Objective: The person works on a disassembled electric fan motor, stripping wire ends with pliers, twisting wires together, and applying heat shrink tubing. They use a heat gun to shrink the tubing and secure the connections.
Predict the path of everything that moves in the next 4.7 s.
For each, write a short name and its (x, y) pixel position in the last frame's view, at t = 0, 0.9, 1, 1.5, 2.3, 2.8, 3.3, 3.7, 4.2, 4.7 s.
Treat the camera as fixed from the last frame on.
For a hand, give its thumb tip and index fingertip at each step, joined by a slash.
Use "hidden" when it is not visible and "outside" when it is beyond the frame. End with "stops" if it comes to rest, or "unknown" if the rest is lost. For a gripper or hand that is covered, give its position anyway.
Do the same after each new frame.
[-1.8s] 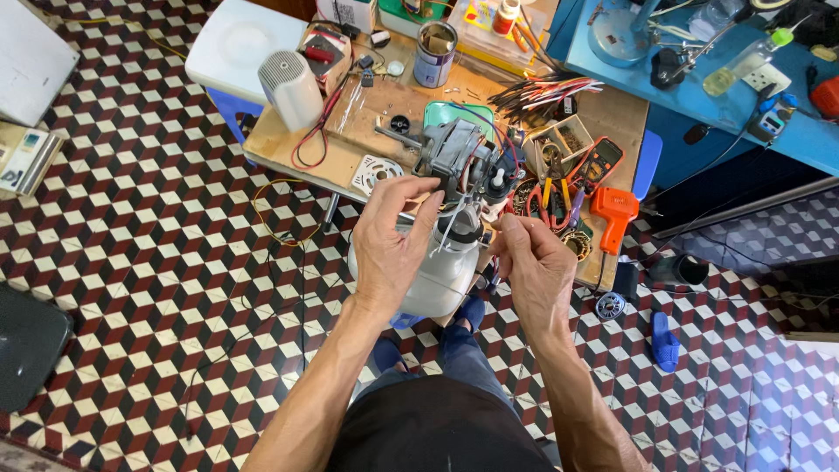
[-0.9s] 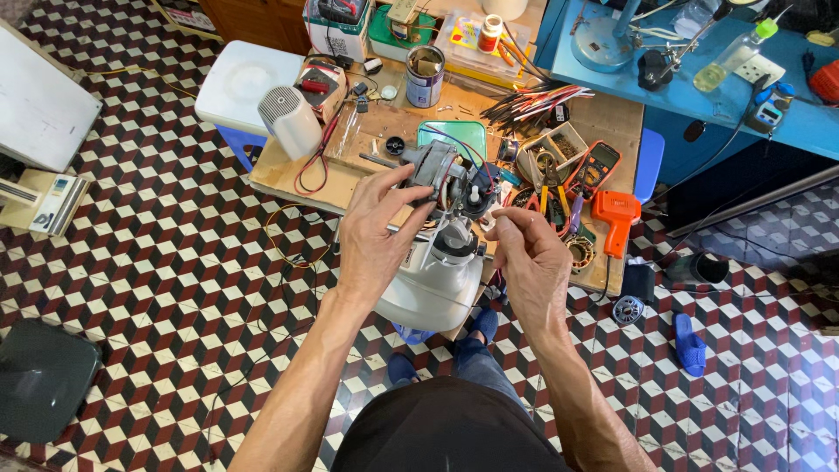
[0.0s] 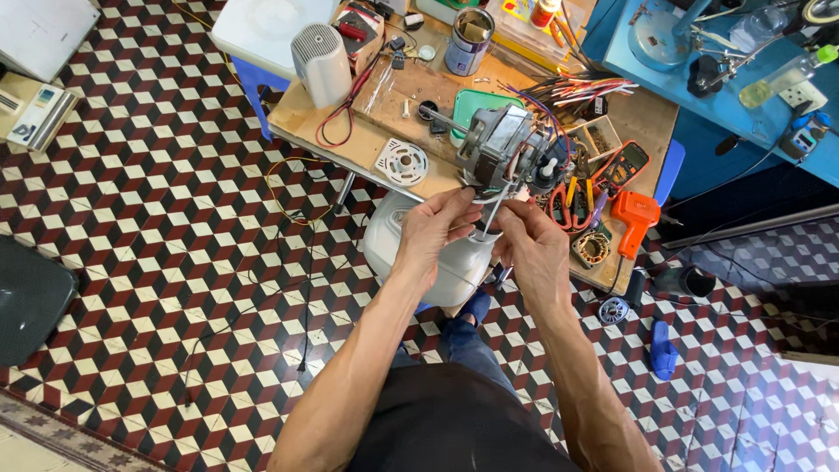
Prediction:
black and white motor wire bundle: (485, 197) (487, 193) (484, 194) (485, 197) (484, 198) (500, 184) (498, 177) (498, 176) (496, 184) (502, 186)
left hand: (466, 194)/(474, 197) (466, 202)/(474, 184) (463, 196)/(474, 186) (453, 190)/(474, 188) (466, 187)/(475, 182) (475, 189)/(482, 177) (483, 189)/(485, 177) (480, 178)/(477, 162) (477, 181)/(479, 167) (491, 197)/(491, 181)
right hand: (507, 213)/(498, 206) (503, 208)/(501, 195) (500, 210)/(498, 195) (501, 208)/(498, 197) (501, 209)/(495, 200) (507, 195)/(502, 190) (515, 188)/(510, 180) (509, 191)/(501, 185) (501, 197)/(495, 190) (504, 206)/(501, 197)

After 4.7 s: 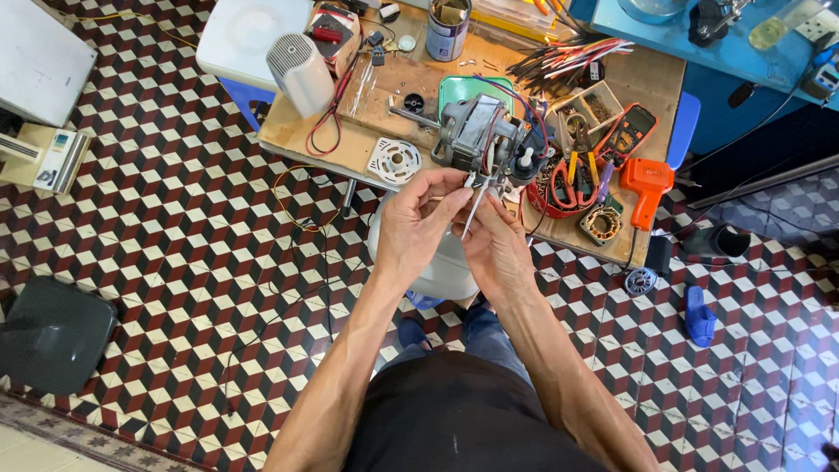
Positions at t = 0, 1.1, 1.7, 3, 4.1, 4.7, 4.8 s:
left hand: (463, 196)/(463, 179) (453, 200)/(448, 173) (452, 203)/(449, 190) (455, 207)/(451, 180) (469, 204)/(471, 185) stops
right hand: (483, 202)/(479, 193) (480, 207)/(466, 193) (484, 207)/(466, 199) stops

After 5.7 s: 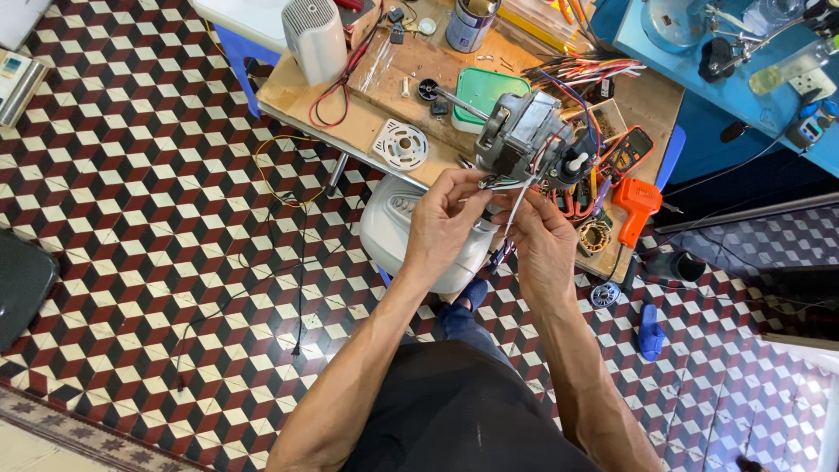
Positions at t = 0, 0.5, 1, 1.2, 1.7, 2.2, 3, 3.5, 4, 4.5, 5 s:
black and white motor wire bundle: (499, 185) (501, 191) (505, 191) (506, 188) (506, 191) (496, 201) (489, 209) (488, 193) (492, 190) (499, 184) (492, 175)
left hand: (488, 194)/(487, 176) (483, 204)/(491, 181) (493, 183)/(486, 203) (495, 171)/(485, 193) (506, 188)/(496, 186) (493, 211)/(494, 199) (493, 213)/(498, 198) (503, 200)/(499, 201) (503, 180)/(490, 180) (507, 169)/(493, 169) (496, 191)/(494, 167)
right hand: (524, 204)/(510, 189) (528, 198)/(514, 187) (517, 208)/(504, 195) (519, 207)/(506, 197) (511, 208)/(508, 201) (532, 208)/(523, 200) (510, 214)/(516, 195) (525, 204)/(519, 195) (519, 200)/(526, 195) (511, 200)/(516, 194) (506, 195)/(505, 186)

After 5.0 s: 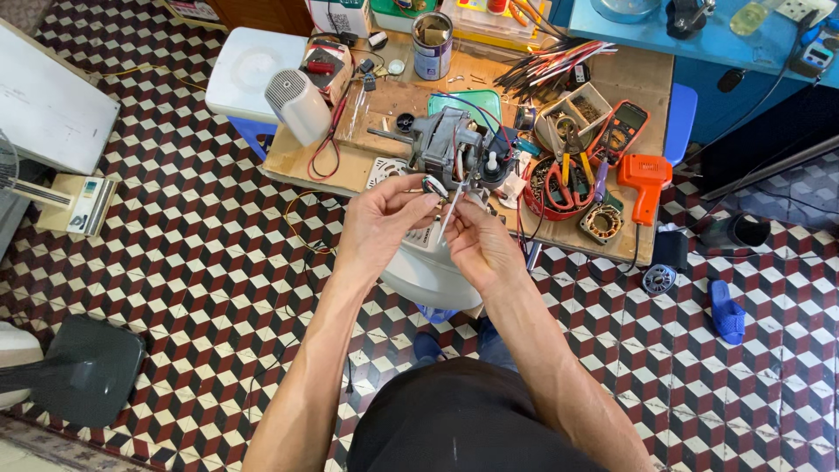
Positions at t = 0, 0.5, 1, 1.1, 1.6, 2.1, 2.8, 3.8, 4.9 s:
black and white motor wire bundle: (435, 186) (446, 183) (448, 186) (449, 185) (444, 185) (451, 186) (437, 194) (429, 178) (422, 175)
left hand: (429, 198)/(429, 178) (437, 179)/(427, 178) (445, 184)/(440, 180) (446, 188)/(440, 179) (431, 203)/(420, 162) (438, 199)/(444, 169) (435, 207)/(436, 194) (447, 191)/(445, 189) (440, 184)/(438, 179)
right hand: (461, 201)/(461, 193) (462, 202)/(471, 198) (463, 202)/(473, 197) (461, 204)/(471, 198) (467, 198)/(473, 192) (474, 197)/(474, 194) (496, 219)/(488, 209) (496, 201)/(485, 195) (470, 130)/(460, 110)

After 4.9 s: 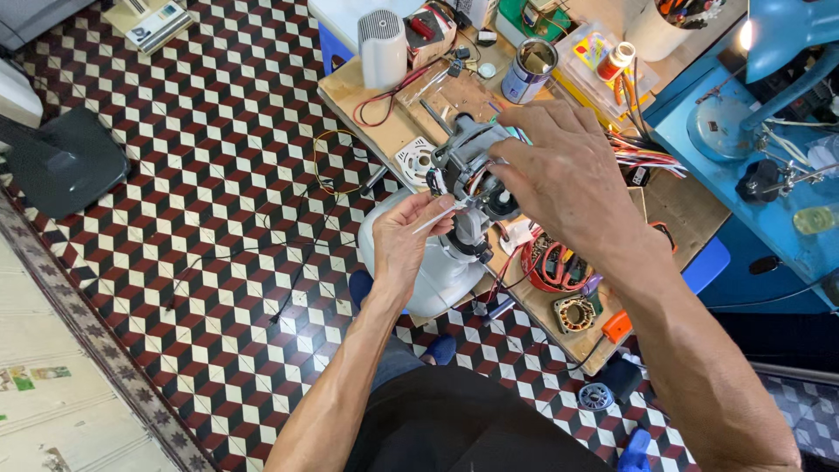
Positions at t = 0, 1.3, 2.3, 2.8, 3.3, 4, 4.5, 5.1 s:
black and white motor wire bundle: (437, 182) (441, 179) (438, 176) (446, 179) (446, 181) (428, 208) stops
left hand: (446, 201)/(449, 195) (443, 201)/(451, 192) (442, 198)/(449, 190) (451, 205)/(449, 190) (450, 209)/(446, 192) (437, 231)/(441, 219) (423, 240)/(422, 224) (401, 233)/(409, 255)
right hand: (493, 171)/(495, 147) (497, 154)/(511, 141) (465, 169)/(477, 164) (489, 160)/(492, 149) (576, 217)/(574, 205) (545, 291)/(558, 271) (523, 281)/(535, 268) (522, 252)/(495, 279)

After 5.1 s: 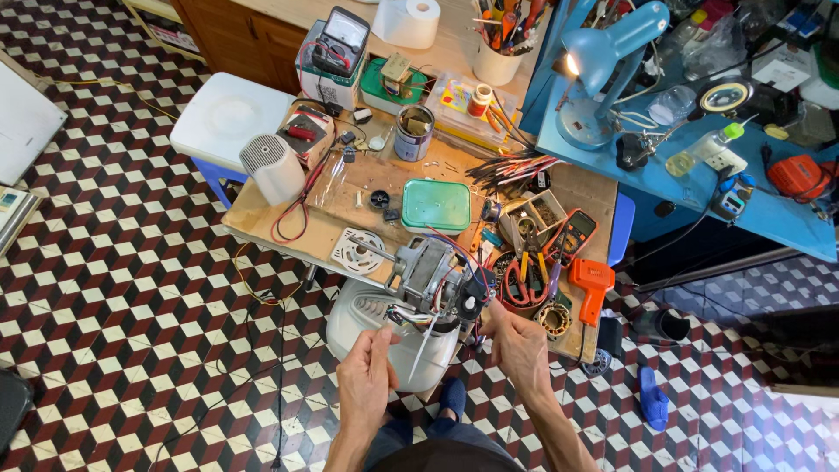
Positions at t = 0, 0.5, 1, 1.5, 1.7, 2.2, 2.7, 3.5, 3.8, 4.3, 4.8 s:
red-handled scissors: (523, 278) (523, 278) (523, 278) (523, 278) (523, 278) (523, 278) (523, 278) (506, 239) (535, 242) (508, 221) (502, 218)
yellow-handled wire stripper pliers: (532, 254) (532, 254) (532, 254) (532, 254) (532, 254) (532, 254) (517, 254) (556, 221) stops
left hand: (385, 335)/(399, 349) (471, 361)/(464, 366) (466, 358)/(463, 342) (334, 339)/(368, 356) (395, 351)/(421, 392) (491, 296)/(493, 300) (499, 238)/(485, 239) (502, 187)/(494, 204) (449, 164)/(448, 179) (475, 177)/(469, 179) (475, 179)/(467, 177)
right hand: (495, 302)/(481, 333) (547, 301)/(510, 303) (496, 275)/(492, 264) (492, 372)/(474, 361) (547, 325)/(528, 323) (563, 289)/(560, 288) (506, 273)/(511, 279) (515, 246)/(520, 232) (542, 240)/(529, 247) (515, 208)/(510, 233) (507, 209)/(507, 231)

